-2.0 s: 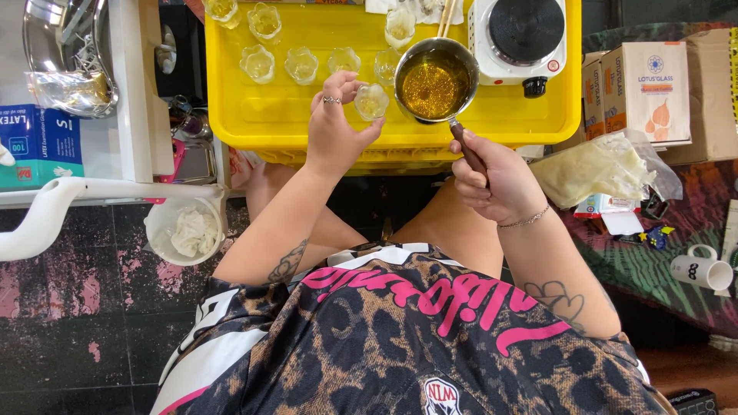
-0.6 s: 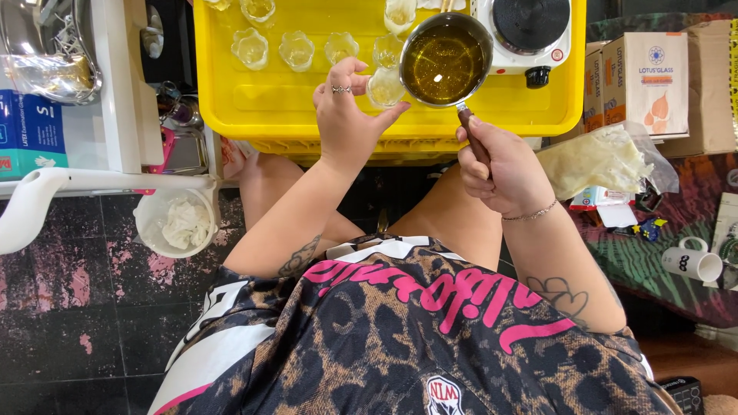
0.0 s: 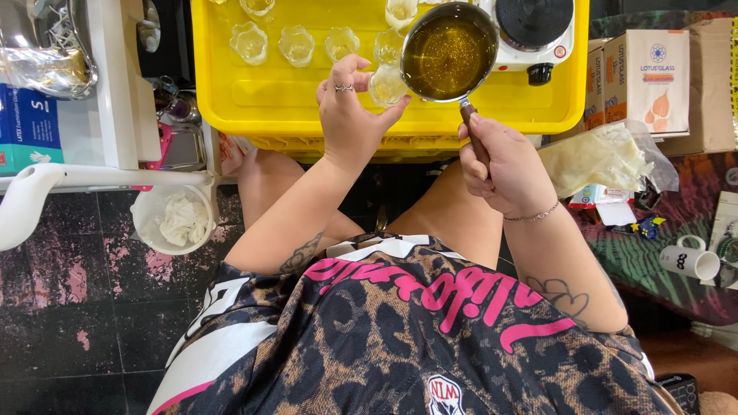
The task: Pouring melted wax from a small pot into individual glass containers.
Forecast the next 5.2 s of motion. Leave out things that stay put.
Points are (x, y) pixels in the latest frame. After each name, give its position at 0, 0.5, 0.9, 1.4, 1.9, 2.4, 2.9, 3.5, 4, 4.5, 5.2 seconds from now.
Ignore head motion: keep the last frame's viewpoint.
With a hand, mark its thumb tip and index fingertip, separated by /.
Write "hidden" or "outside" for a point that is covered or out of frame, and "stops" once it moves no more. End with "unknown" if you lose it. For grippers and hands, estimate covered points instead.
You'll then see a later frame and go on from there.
left hand: (405, 100)/(362, 62) (406, 97)/(363, 63) (407, 96)/(363, 65) (405, 95)/(362, 66) (403, 93)/(360, 63) (399, 87)/(351, 59) (390, 96)/(350, 56) (402, 96)/(358, 57) stops
right hand: (479, 118)/(465, 136) (480, 116)/(465, 135) (481, 116)/(466, 136) (481, 115)/(465, 135) (483, 114)/(467, 132) (491, 106)/(474, 125) (493, 104)/(477, 122) (483, 109)/(469, 127) (485, 109)/(470, 127) (482, 108)/(468, 128) (496, 102)/(481, 122)

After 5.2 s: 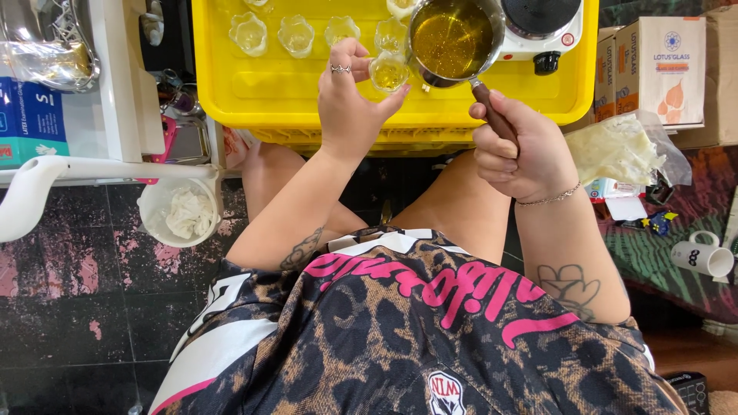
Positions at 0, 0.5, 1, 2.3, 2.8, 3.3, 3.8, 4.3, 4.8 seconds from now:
small steel pot with wooden handle: (454, 38) (471, 27) (468, 39) (467, 42) (493, 35) (496, 34) (491, 30) (482, 36) (477, 35)
small flower-shaped glass container: (389, 73) (323, 3) outside outside stops
small flower-shaped glass container: (399, 5) (399, 5) (399, 5) (399, 5) (399, 5) outside outside (410, 75) (416, 64)
left hand: (405, 87)/(360, 49) (342, 31)/outside outside (308, 16)/outside (401, 26)/outside (398, 23)/outside (394, 29)/outside (416, 101)/(386, 37) (425, 88)/(382, 34)
right hand: (501, 95)/(484, 115) (517, 98)/(500, 118) (513, 107)/(495, 126) (513, 111)/(495, 131) (530, 106)/(511, 124) (532, 104)/(514, 122) (529, 103)/(511, 121) (516, 106)/(498, 125) (512, 107)/(494, 125)

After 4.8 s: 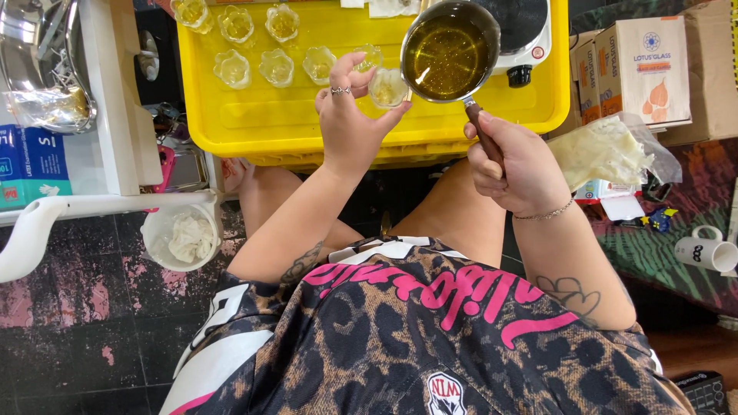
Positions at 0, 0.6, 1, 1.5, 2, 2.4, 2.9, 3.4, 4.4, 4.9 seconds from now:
small steel pot with wooden handle: (450, 53) (450, 48) (450, 48) (449, 48) (449, 47) (452, 43) (461, 34) (478, 29) (467, 36) (465, 36)
small flower-shaped glass container: (387, 88) (389, 86) (390, 85) (391, 84) (390, 86) (389, 86) (365, 72) (305, 13) (317, 15) (319, 21)
left hand: (406, 104)/(360, 59) (408, 101)/(363, 59) (409, 100)/(365, 58) (410, 100)/(364, 59) (410, 101)/(364, 61) (408, 101)/(363, 62) (385, 88)/(335, 42) (324, 23)/(292, 4) (328, 28)/(308, 8) (331, 36)/(308, 13)
right hand: (489, 117)/(474, 136) (487, 114)/(473, 132) (487, 114)/(473, 132) (487, 111)/(473, 131) (487, 111)/(473, 129) (495, 105)/(478, 126) (513, 95)/(496, 117) (528, 96)/(508, 118) (516, 105)/(498, 127) (514, 107)/(497, 127)

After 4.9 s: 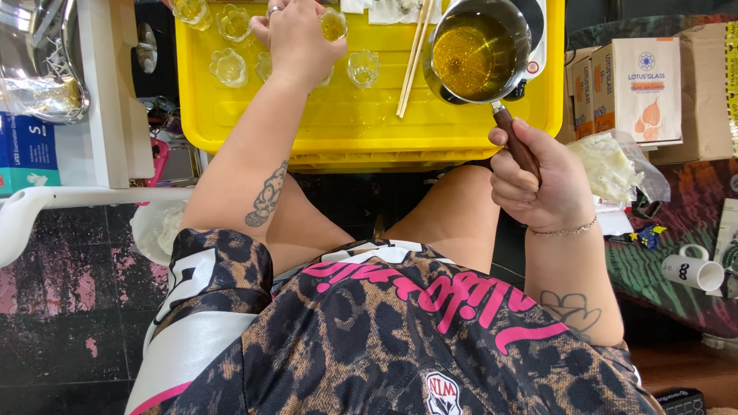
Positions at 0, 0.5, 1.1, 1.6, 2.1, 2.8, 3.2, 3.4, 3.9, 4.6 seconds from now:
small steel pot with wooden handle: (477, 51) (473, 54) (458, 54) (457, 56) (460, 57) (469, 60) (469, 57) (470, 53) (467, 50) (465, 49)
small flower-shaped glass container: (227, 68) (227, 68) (227, 68) (237, 74) (293, 88) (400, 95) (404, 98) (403, 96) (401, 91) (399, 88)
left hand: (340, 41)/(319, 16) (332, 33)/(302, 7) (255, 104)/(200, 49) (264, 86)/(205, 44) (316, 99)/(258, 48) (406, 116)/(370, 52) (408, 119)/(377, 53) (411, 116)/(379, 53) (412, 110)/(377, 49) (413, 108)/(377, 44)
right hand: (522, 123)/(504, 141) (517, 123)/(499, 141) (503, 120)/(486, 138) (501, 121)/(485, 139) (503, 121)/(486, 140) (510, 124)/(493, 143) (510, 120)/(492, 141) (511, 118)/(493, 138) (510, 115)/(492, 133) (506, 113)/(490, 132)

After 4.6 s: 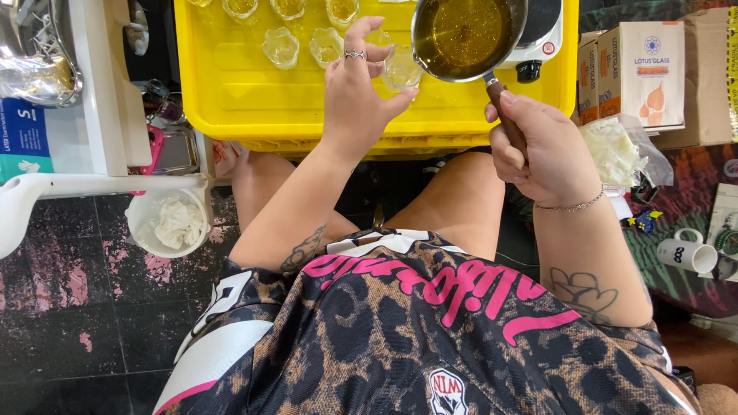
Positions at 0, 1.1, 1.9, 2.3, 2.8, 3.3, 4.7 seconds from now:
small steel pot with wooden handle: (469, 29) (466, 26) (465, 25) (465, 26) (471, 24) (467, 24) (461, 16)
small flower-shaped glass container: (402, 69) (402, 69) (401, 69) (400, 69) (397, 68) (363, 71) (190, 29)
left hand: (413, 93)/(377, 24) (413, 92)/(375, 27) (411, 93)/(377, 29) (411, 93)/(376, 30) (408, 93)/(368, 33) (378, 96)/(333, 37) (220, 42)/(158, 12)
right hand: (512, 97)/(495, 117) (510, 95)/(494, 115) (509, 92)/(493, 113) (510, 92)/(492, 113) (527, 82)/(508, 106) (527, 78)/(510, 103) (516, 88)/(497, 110)

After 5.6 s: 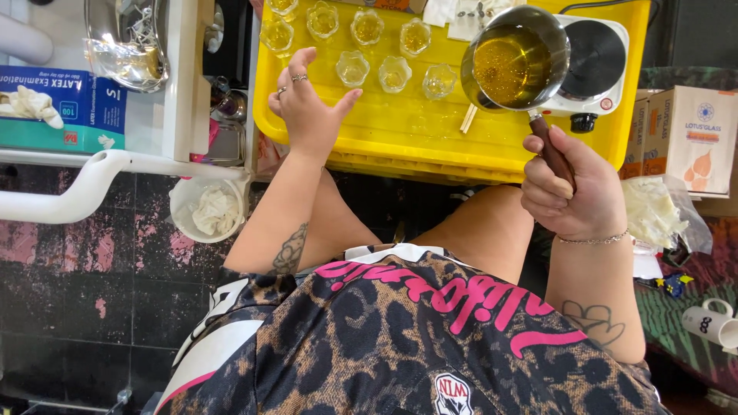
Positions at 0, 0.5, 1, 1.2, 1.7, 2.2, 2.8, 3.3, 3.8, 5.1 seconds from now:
small steel pot with wooden handle: (515, 59) (522, 62) (532, 66) (532, 70) (531, 71) (530, 69) (527, 67) (526, 66) (523, 66) (538, 62)
small flower-shaped glass container: (353, 68) (348, 67) (458, 100) (474, 108) (472, 98) (472, 97) (471, 95) (469, 95) (467, 94) (449, 94)
left hand: (357, 92)/(309, 51) (359, 83)/(318, 44) (446, 123)/(421, 70) (457, 130)/(441, 77) (462, 120)/(437, 67) (465, 120)/(440, 69) (465, 117)/(443, 67) (463, 118)/(442, 66) (464, 118)/(441, 67) (446, 118)/(418, 71)
right hand: (560, 131)/(539, 149) (561, 133)/(540, 149) (565, 135)/(545, 152) (566, 139)/(547, 155) (564, 140)/(544, 156) (560, 138)/(542, 153) (556, 135)/(538, 152) (555, 133)/(537, 151) (554, 132)/(535, 151) (578, 126)/(558, 145)

